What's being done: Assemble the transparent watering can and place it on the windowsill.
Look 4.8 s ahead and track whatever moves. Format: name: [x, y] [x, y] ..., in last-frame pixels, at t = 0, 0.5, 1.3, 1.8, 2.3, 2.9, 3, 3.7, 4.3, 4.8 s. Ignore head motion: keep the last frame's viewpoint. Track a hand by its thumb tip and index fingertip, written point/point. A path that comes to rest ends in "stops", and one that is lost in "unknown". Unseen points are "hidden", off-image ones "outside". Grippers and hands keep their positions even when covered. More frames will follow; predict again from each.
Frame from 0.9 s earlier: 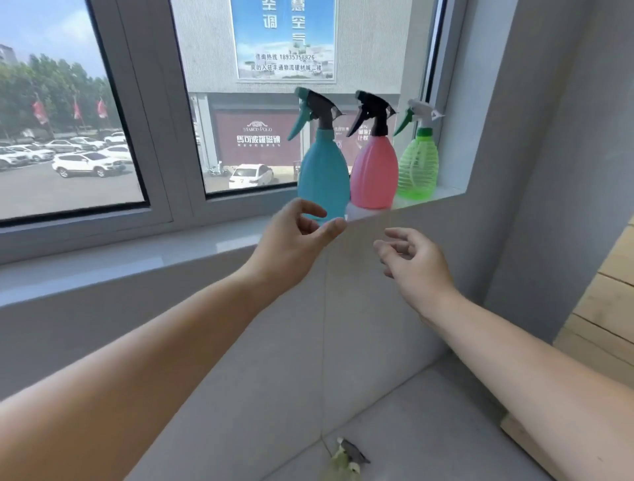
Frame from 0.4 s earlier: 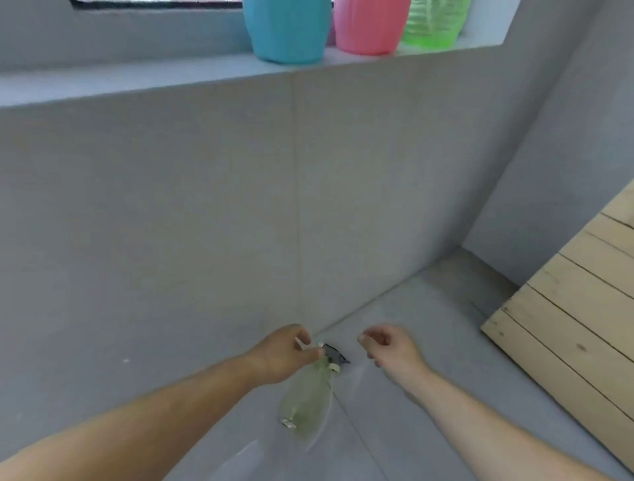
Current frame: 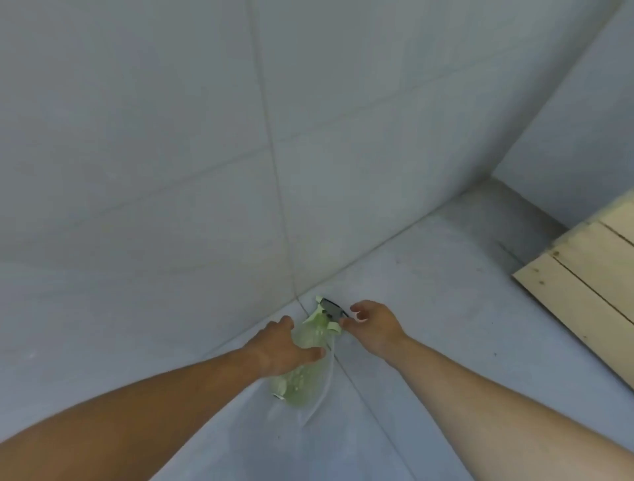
gray and pale green spray head with tube: [332, 311] [328, 311] [613, 260] hidden hidden hidden hidden hidden hidden hidden
left hand: [327, 350]/[293, 326] [313, 357]/[290, 350] [424, 384]/[386, 330] outside outside unknown
right hand: [337, 318]/[351, 309] [323, 322]/[338, 321] [569, 270]/[567, 278] unknown

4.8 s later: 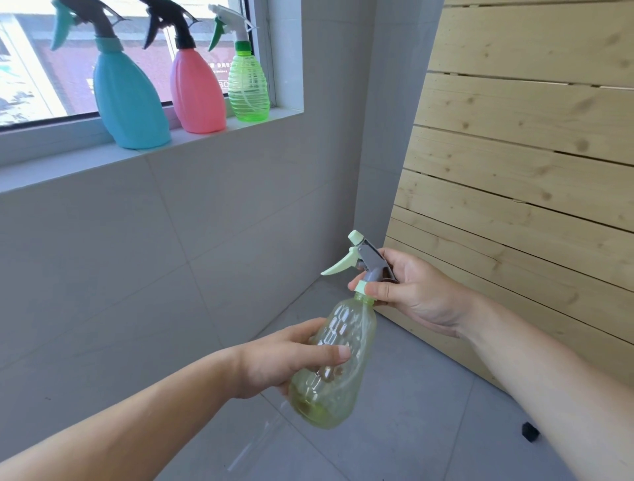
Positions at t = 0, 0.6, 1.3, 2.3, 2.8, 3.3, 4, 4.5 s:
transparent yellow-green bottle: [334, 364] [335, 366] [333, 359] [335, 348] [330, 332] [329, 332] [210, 226] [10, 104]
gray and pale green spray head with tube: [368, 256] [368, 259] [365, 254] [361, 239] [353, 224] [357, 222] [179, 102] outside
left hand: [350, 353]/[353, 340] [354, 356]/[356, 344] [351, 349]/[350, 337] [352, 332]/[349, 341] [352, 321]/[340, 315] [347, 315]/[340, 316] [201, 211]/[220, 205] outside
right hand: [360, 290]/[355, 271] [354, 286]/[358, 279] [357, 283]/[349, 268] [363, 263]/[351, 262] [352, 253]/[341, 253] [356, 255]/[345, 254] [229, 232]/[227, 184] [9, 110]/[24, 41]

